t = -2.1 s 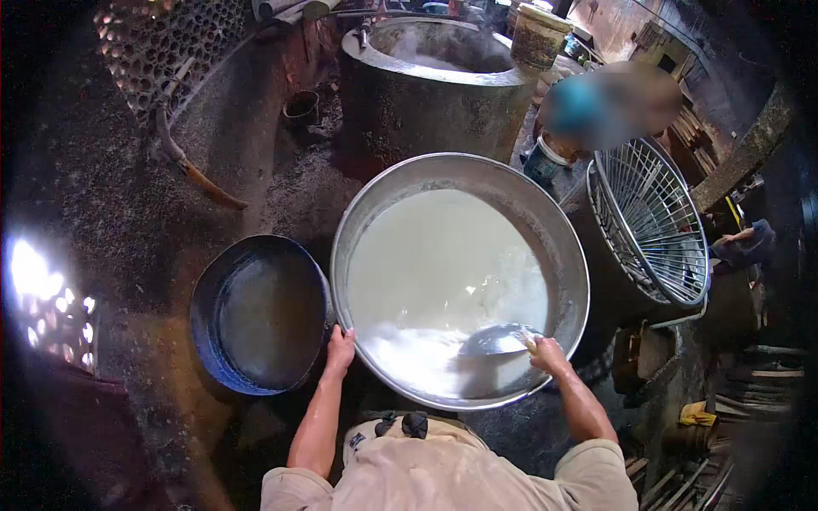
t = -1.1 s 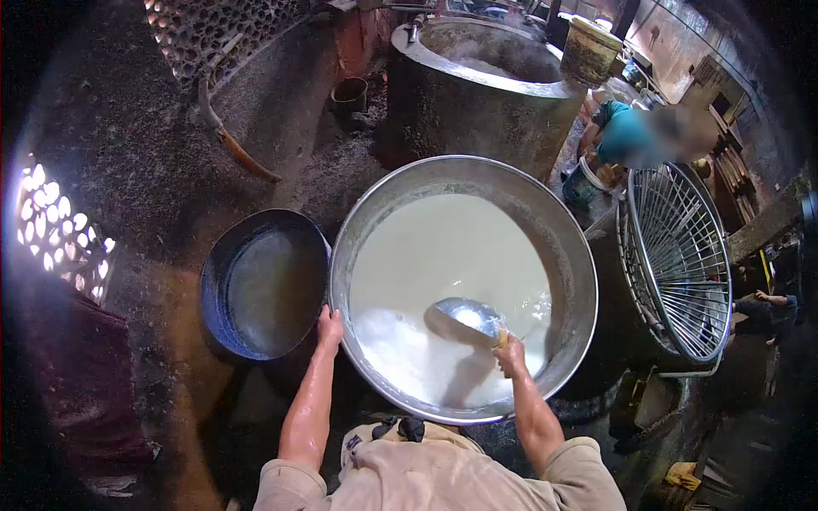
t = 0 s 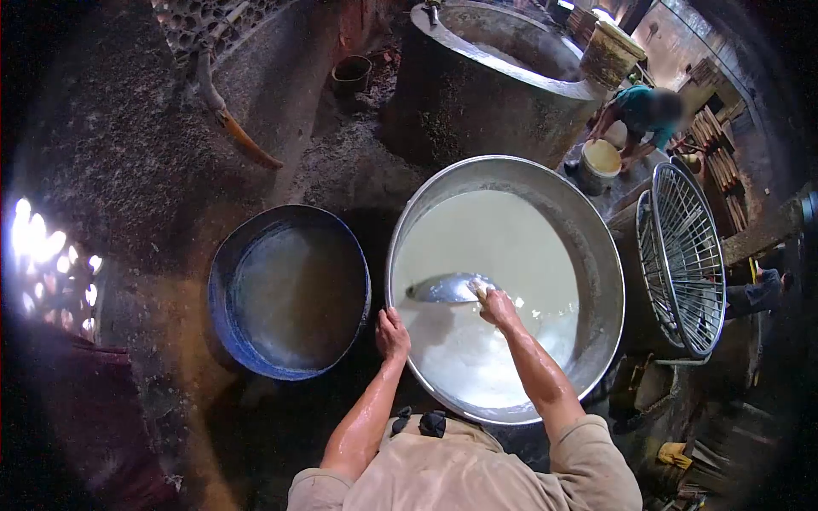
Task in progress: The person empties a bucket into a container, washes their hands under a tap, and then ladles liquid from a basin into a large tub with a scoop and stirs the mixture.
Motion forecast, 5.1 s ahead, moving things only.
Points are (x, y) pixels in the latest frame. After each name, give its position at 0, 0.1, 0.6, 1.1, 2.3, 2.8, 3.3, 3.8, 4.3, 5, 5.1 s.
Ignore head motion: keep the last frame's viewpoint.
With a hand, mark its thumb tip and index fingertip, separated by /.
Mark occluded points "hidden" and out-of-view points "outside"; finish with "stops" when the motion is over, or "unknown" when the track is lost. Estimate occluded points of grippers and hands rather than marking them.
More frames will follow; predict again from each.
round metal scoop with wooden handle: (452, 289) (461, 303) (527, 354) (585, 303) (460, 335) (453, 291) (512, 347) (578, 334) (528, 318) (464, 336) (462, 319)
right hand: (487, 306)/(488, 298) (495, 319)/(495, 310) (553, 371)/(553, 364) (616, 337)/(616, 324) (512, 372)/(513, 354) (489, 309)/(490, 301) (536, 366)/(535, 354) (613, 357)/(612, 344) (555, 348)/(556, 338) (515, 372)/(514, 357) (522, 352)/(520, 335)

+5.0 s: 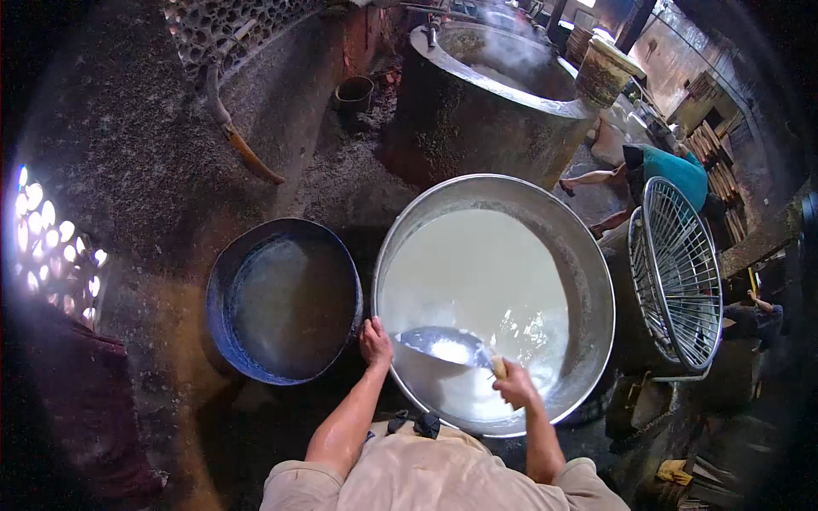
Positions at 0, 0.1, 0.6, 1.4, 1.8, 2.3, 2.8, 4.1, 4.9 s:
round metal scoop with wooden handle: (446, 346) (443, 329) (446, 316) (545, 372) (548, 317) (479, 351) (453, 338) (542, 375) (493, 349)
right hand: (496, 383)/(496, 369) (502, 362)/(501, 346) (480, 334)/(481, 326) (589, 388)/(587, 374) (568, 349)/(572, 339) (505, 384)/(508, 375) (503, 372)/(503, 354) (586, 392)/(584, 380) (519, 379)/(522, 371)

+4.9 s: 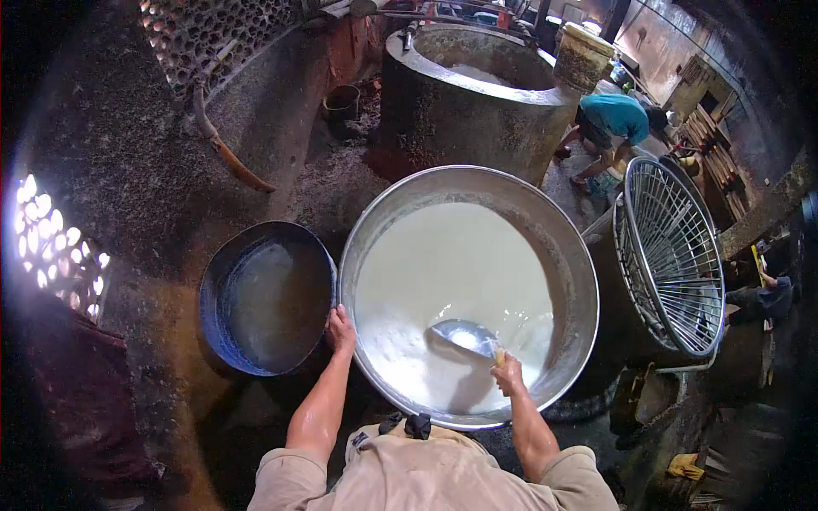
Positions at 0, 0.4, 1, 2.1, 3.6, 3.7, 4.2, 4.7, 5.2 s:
round metal scoop with wooden handle: (465, 339) (424, 352) (409, 286) (529, 336) (404, 274) (408, 277) (452, 339) (507, 374) (360, 227)
right hand: (494, 369)/(498, 361) (461, 389)/(465, 375) (445, 304)/(445, 293) (574, 361)/(572, 341) (451, 306)/(450, 286) (445, 302)/(444, 287) (479, 357)/(482, 344) (548, 394)/(548, 377) (377, 309)/(385, 309)

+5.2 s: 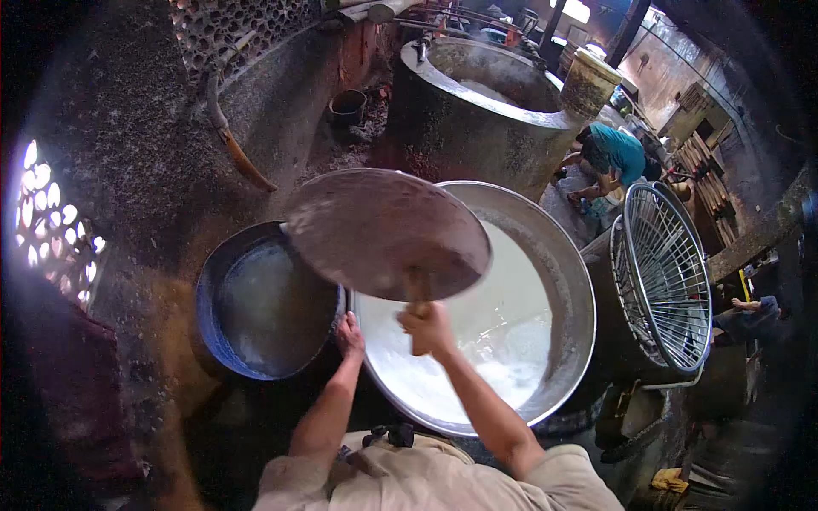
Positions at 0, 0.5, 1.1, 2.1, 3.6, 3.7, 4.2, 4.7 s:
round metal scoop with wooden handle: (387, 235) (284, 265) (286, 331) (363, 291) (303, 258) (287, 257) (287, 321) (320, 314)
left hand: (348, 313)/(352, 318) (225, 365)/(220, 366) (229, 366)/(235, 374) (240, 390)/(242, 392) (232, 399)/(232, 396) (227, 398)/(228, 395) (222, 468)/(226, 471) unknown
right hand: (400, 317)/(407, 318) (310, 296)/(318, 298) (309, 366)/(309, 369) (407, 352)/(413, 352) (312, 326)/(320, 331) (309, 313)/(315, 314) (316, 341)/(320, 342) unknown

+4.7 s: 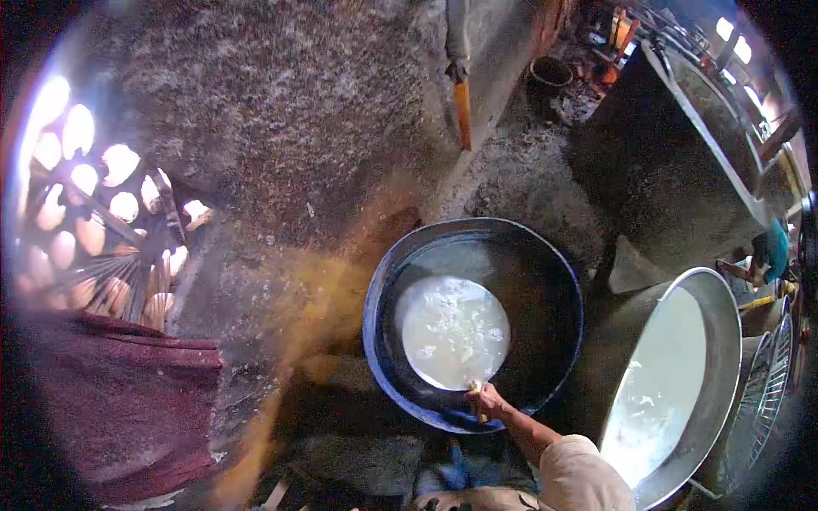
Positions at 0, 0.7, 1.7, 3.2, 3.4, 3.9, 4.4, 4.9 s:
round metal scoop with wooden handle: (533, 361) (661, 402) (648, 414) (452, 336) (477, 339) (661, 399) (657, 410) (650, 417)

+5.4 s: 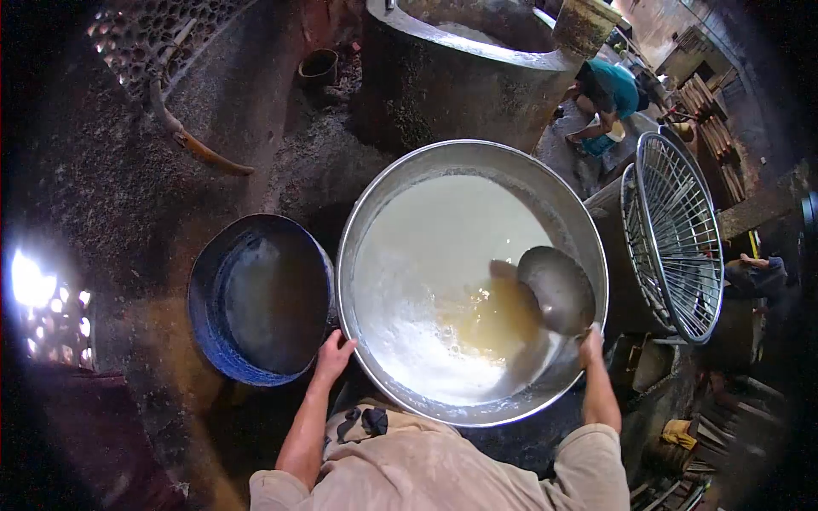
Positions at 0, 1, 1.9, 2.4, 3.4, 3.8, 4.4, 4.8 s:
round metal scoop with wooden handle: (556, 291) (412, 295) (540, 355) (534, 294) (415, 328) (404, 292) (496, 352) (549, 348)
left hand: (354, 341)/(349, 334) (360, 343)/(348, 336) (355, 339)/(347, 331) (353, 337)/(347, 327) (344, 321)/(347, 324) stops
right hand: (582, 328)/(584, 328) (447, 314)/(434, 292) (586, 370)/(582, 355) (563, 321)/(565, 308) (474, 363)/(474, 339) (444, 311)/(446, 299) (523, 371)/(523, 354) (593, 363)/(589, 347)

